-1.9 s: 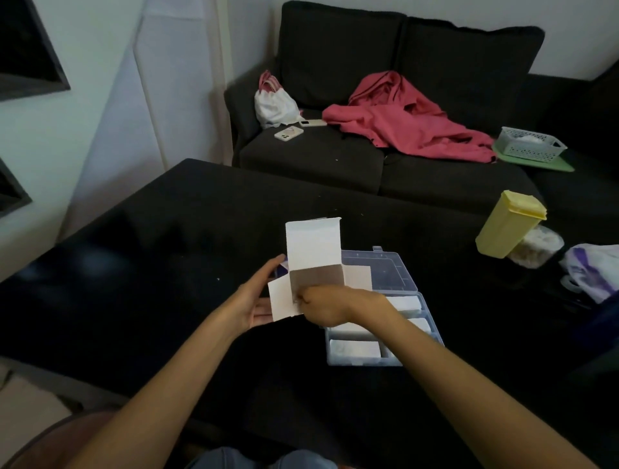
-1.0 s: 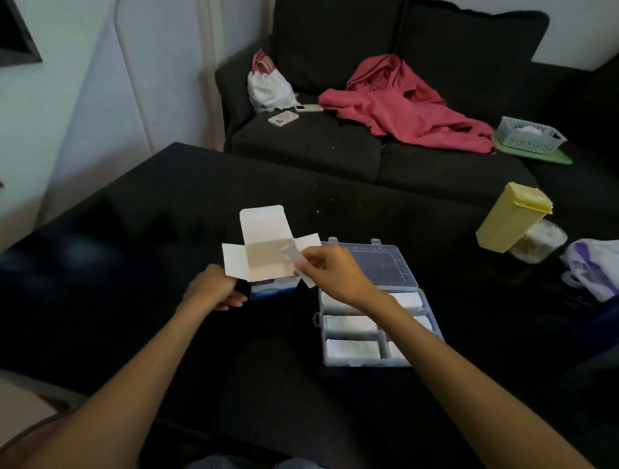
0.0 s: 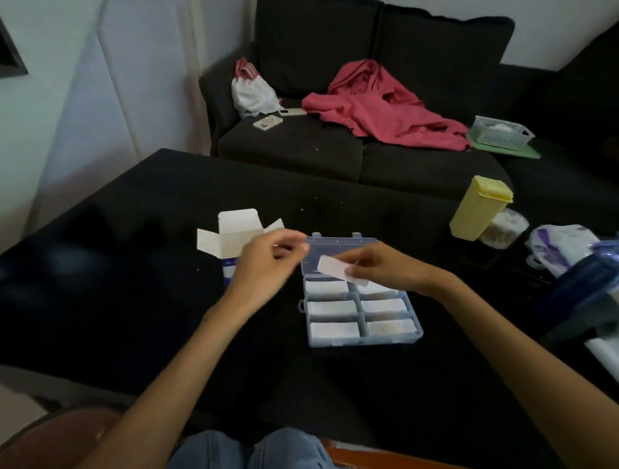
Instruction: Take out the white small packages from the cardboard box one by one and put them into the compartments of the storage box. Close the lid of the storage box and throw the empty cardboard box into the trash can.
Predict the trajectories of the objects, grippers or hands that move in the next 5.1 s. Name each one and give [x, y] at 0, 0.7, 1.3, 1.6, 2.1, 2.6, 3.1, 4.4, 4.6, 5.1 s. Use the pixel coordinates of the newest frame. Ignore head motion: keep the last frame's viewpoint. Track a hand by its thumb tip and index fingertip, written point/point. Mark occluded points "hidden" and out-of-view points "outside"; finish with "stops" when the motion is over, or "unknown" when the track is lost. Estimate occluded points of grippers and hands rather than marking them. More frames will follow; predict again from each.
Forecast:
small white package: [339, 270] [328, 273] [326, 288] [333, 284] stops
left hand: [306, 245]/[309, 232] [319, 269]/[317, 258] [310, 277]/[312, 267] [304, 268]/[295, 262] [312, 264]/[315, 270] [356, 266]/[353, 243] [373, 290]/[373, 272] [315, 245]/[302, 246] [323, 237]/[316, 244] [313, 207]/[322, 221]
right hand: [346, 269]/[327, 258] [341, 270]/[342, 266] [341, 279]/[343, 275] [351, 261]/[354, 255] [388, 259]/[383, 263] [375, 289]/[372, 272] [377, 290]/[374, 278] [400, 244]/[394, 248] [398, 239]/[392, 243] [426, 212]/[406, 225]

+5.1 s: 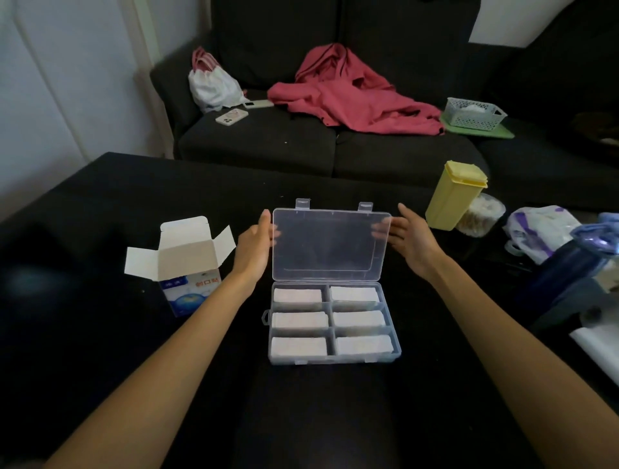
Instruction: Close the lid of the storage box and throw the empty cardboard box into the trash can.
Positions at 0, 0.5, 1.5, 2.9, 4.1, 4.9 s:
clear plastic storage box with hinged lid: [330, 312] [333, 331] [330, 326] [331, 320] [320, 281] [322, 284]
left hand: [267, 211]/[281, 224] [297, 331]/[302, 317] [302, 362]/[313, 329] [303, 353]/[314, 314] [296, 310]/[302, 276] [129, 234]/[71, 206]
right hand: [395, 206]/[375, 222] [378, 323]/[369, 320] [370, 363]/[365, 323] [366, 359]/[362, 318] [348, 315]/[340, 279] [230, 226]/[252, 235]

